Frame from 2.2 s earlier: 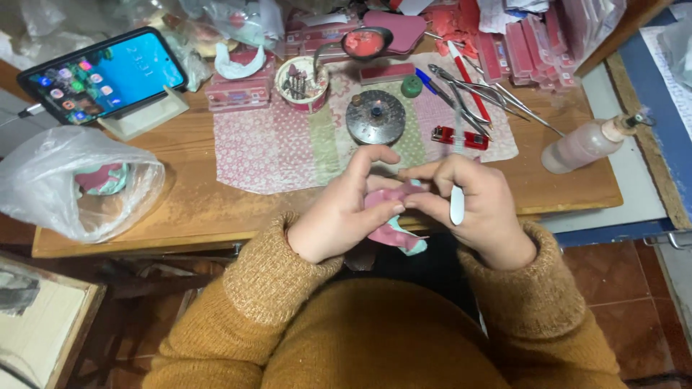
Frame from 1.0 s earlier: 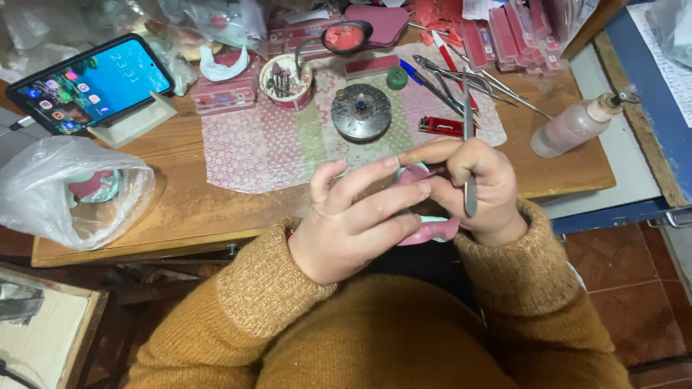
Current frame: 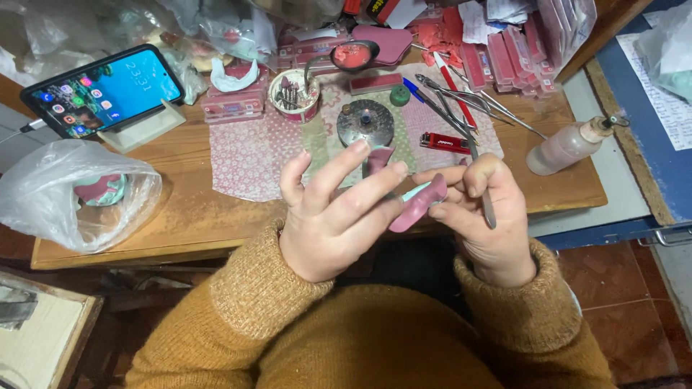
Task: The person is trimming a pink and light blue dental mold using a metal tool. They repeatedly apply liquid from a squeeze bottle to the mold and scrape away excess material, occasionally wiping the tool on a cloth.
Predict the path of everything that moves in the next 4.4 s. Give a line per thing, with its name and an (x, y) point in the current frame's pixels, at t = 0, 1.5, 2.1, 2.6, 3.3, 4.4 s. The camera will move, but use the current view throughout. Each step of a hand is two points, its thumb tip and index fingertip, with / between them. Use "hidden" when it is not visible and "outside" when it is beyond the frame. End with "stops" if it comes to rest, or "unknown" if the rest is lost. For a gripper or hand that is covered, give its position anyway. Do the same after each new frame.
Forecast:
pink and light blue dental mold: (409, 200) (396, 181) (375, 159) (383, 165) (373, 177) (363, 174)
flat metal carving tool: (479, 173) (593, 182) (474, 192) (507, 193) hidden (463, 169)
translucent squeeze bottle with metal nozzle: (569, 147) (573, 156) (415, 204) (446, 198) (555, 151) (555, 151)
left hand: (395, 209)/(396, 206) (387, 190)/(384, 131) (378, 171)/(355, 118) (383, 175)/(369, 130) (369, 178)/(361, 157) (361, 174)/(354, 153)
right hand: (439, 208)/(472, 190) (546, 167)/(590, 180) (402, 219)/(447, 214) (429, 214)/(472, 210) (623, 216)/(622, 192) (430, 169)/(425, 162)

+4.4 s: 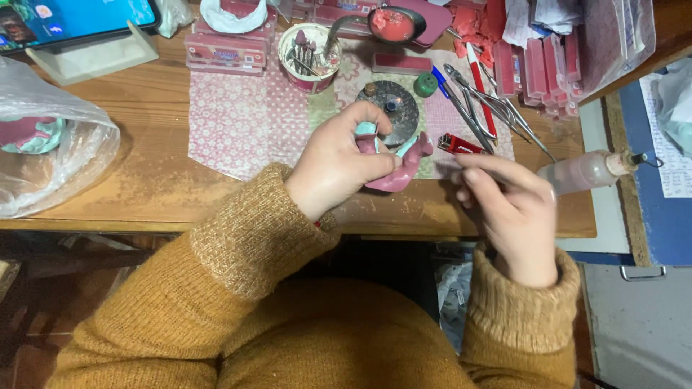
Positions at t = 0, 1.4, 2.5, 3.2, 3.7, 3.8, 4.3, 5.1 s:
pink and light blue dental mold: (394, 162) (395, 155) (387, 150) (372, 129) (384, 138) (388, 134) (386, 130) (382, 132)
flat metal carving tool: (506, 182) (443, 224) (478, 224) (574, 288) (582, 215) (578, 206) (512, 228) (467, 230)
translucent squeeze bottle with metal nozzle: (582, 173) (582, 173) (582, 173) (582, 173) (574, 177) (567, 176) (490, 194) (432, 194)
left hand: (392, 162)/(387, 135) (394, 161)/(384, 132) (386, 154)/(379, 127) (377, 135)/(388, 104) (387, 134)/(375, 106) (387, 127)/(374, 100) (383, 128)/(367, 95) (389, 132)/(364, 97)
right hand: (470, 173)/(462, 163) (416, 196)/(440, 202) (439, 183)/(455, 200) (589, 261)/(585, 232) (550, 185)/(597, 204) (540, 186)/(589, 198) (466, 215)/(516, 216) (421, 215)/(466, 214)

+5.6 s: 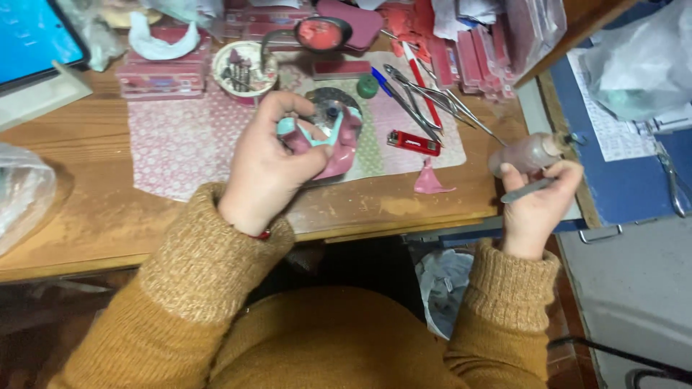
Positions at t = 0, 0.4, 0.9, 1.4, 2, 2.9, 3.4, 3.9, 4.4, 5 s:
pink and light blue dental mold: (327, 142) (330, 142) (328, 142) (326, 141) (328, 142) (314, 135) (331, 146) (337, 146) (337, 149) (334, 156)
flat metal carving tool: (537, 186) (529, 239) (410, 189) (381, 206) (381, 201) (427, 188) (445, 184) (535, 229) (538, 186) (423, 204)
translucent squeeze bottle with metal nozzle: (528, 156) (526, 151) (526, 151) (526, 151) (526, 151) (526, 151) (526, 151) (526, 151) (525, 155) (393, 182)
left hand: (327, 153)/(311, 114) (329, 156)/(315, 116) (331, 152)/(308, 115) (333, 149)/(309, 114) (333, 152)/(311, 120) (313, 148)/(297, 103) (330, 156)/(321, 113) (338, 154)/(321, 117) (336, 162)/(325, 116) (329, 163)/(320, 117)
right hand: (504, 165)/(547, 175) (539, 220)/(516, 188) (385, 176)/(391, 155) (354, 185)/(368, 183) (356, 183)/(370, 184) (399, 171)/(413, 171) (417, 168)/(432, 167) (548, 204)/(528, 180) (507, 161)/(544, 176) (375, 200)/(419, 186)

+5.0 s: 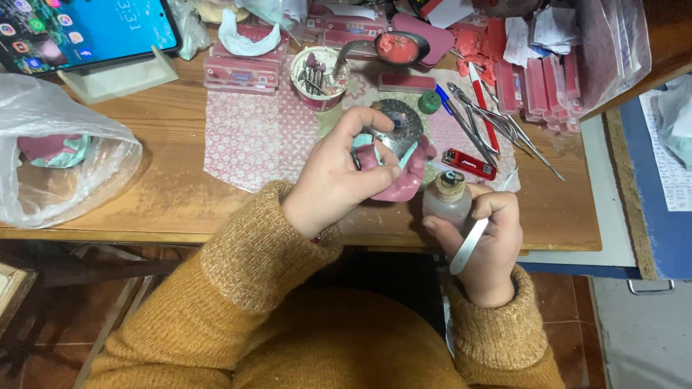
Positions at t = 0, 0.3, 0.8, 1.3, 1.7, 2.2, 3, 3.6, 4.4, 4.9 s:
pink and light blue dental mold: (396, 170) (399, 171) (393, 174) (398, 179) (394, 179) (397, 182) (392, 182) (394, 189) (395, 185) (431, 160)
flat metal carving tool: (477, 230) (475, 234) (609, 223) (605, 258) (491, 219) (479, 228) (473, 224) (478, 233) (516, 240) (512, 211)
translucent squeeze bottle with metal nozzle: (447, 202) (443, 208) (592, 190) (586, 183) stops
left hand: (390, 175)/(389, 130) (394, 173)/(392, 132) (399, 180)/(398, 138) (399, 181)/(397, 145) (395, 181)/(392, 145) (394, 186)/(392, 147) (387, 184)/(390, 148) (390, 192)/(395, 151) (397, 186)/(399, 151) (415, 168)/(420, 130)
right hand: (426, 218)/(475, 212) (425, 222)/(472, 215) (571, 195)/(617, 210) (637, 291)/(599, 228) (509, 220)/(480, 194) (445, 203)/(472, 209) (433, 203)/(457, 208) (444, 213)/(469, 220) (467, 218)/(494, 222) (488, 184)/(496, 183)

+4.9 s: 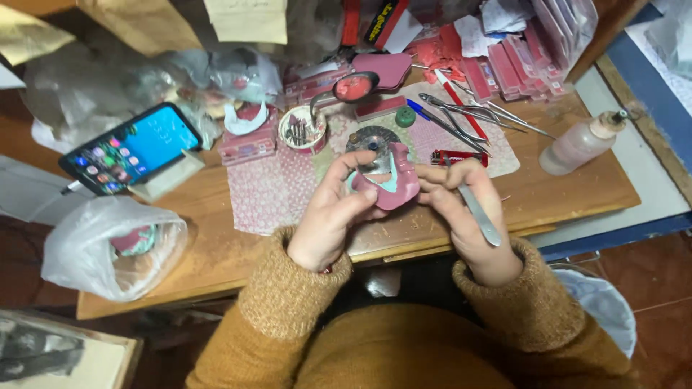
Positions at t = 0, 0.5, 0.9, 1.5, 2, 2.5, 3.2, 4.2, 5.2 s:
pink and light blue dental mold: (387, 180) (403, 196) (401, 212) (367, 209) (323, 196) (331, 193) (320, 196) (324, 191) (335, 187)
flat metal carving tool: (471, 203) (448, 206) (449, 215) (600, 180) (603, 194) (443, 247) (436, 245) (614, 196) (423, 220)
translucent squeeze bottle with metal nozzle: (578, 146) (578, 146) (578, 146) (572, 150) (586, 159) (410, 219) (406, 215) (575, 151) (575, 151)
left hand: (373, 191)/(373, 158) (406, 238)/(384, 158) (410, 225)/(404, 175) (381, 202)/(381, 180) (319, 173)/(344, 173) (299, 197)/(319, 157) (269, 212)/(309, 150) (331, 182)/(333, 156) (340, 185)/(319, 160)
right hand: (442, 186)/(450, 182) (417, 191)/(444, 183) (420, 204)/(449, 192) (561, 165)/(610, 166) (560, 185)/(603, 184) (396, 247)/(437, 227) (393, 234)/(429, 223) (581, 175)/(612, 175) (388, 208)/(390, 199)

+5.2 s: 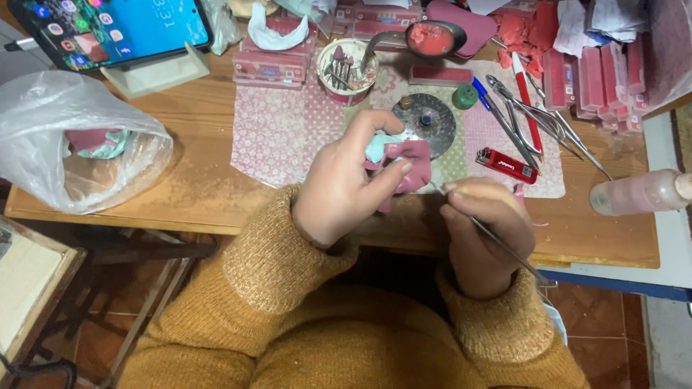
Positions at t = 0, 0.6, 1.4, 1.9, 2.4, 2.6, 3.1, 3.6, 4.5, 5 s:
pink and light blue dental mold: (400, 162) (399, 168) (397, 163) (385, 163) (383, 145) (388, 140) (389, 144) (382, 152) (387, 159) (386, 160)
flat metal carving tool: (489, 233) (469, 228) (528, 229) (674, 233) (572, 256) (487, 247) (461, 239) (549, 250) (596, 263) (498, 239)
translucent squeeze bottle with metal nozzle: (639, 194) (639, 194) (639, 194) (650, 190) (547, 211) (458, 208) (435, 201) (525, 204) (636, 190) (636, 190)
left hand: (406, 161)/(393, 122) (405, 166)/(393, 130) (405, 160)/(392, 123) (398, 161)/(396, 130) (388, 152)/(381, 109) (369, 160)/(376, 102) (367, 167)/(374, 105) (386, 153)/(378, 114) (393, 158)/(391, 119) (392, 158)/(387, 116)
right hand: (447, 204)/(457, 196) (429, 202)/(447, 203) (484, 200)/(501, 208) (660, 203)/outside (525, 228)/(589, 231) (432, 235)/(485, 222) (412, 219)/(461, 216) (497, 223)/(554, 230) (624, 243)/(567, 214) (469, 219)/(470, 203)

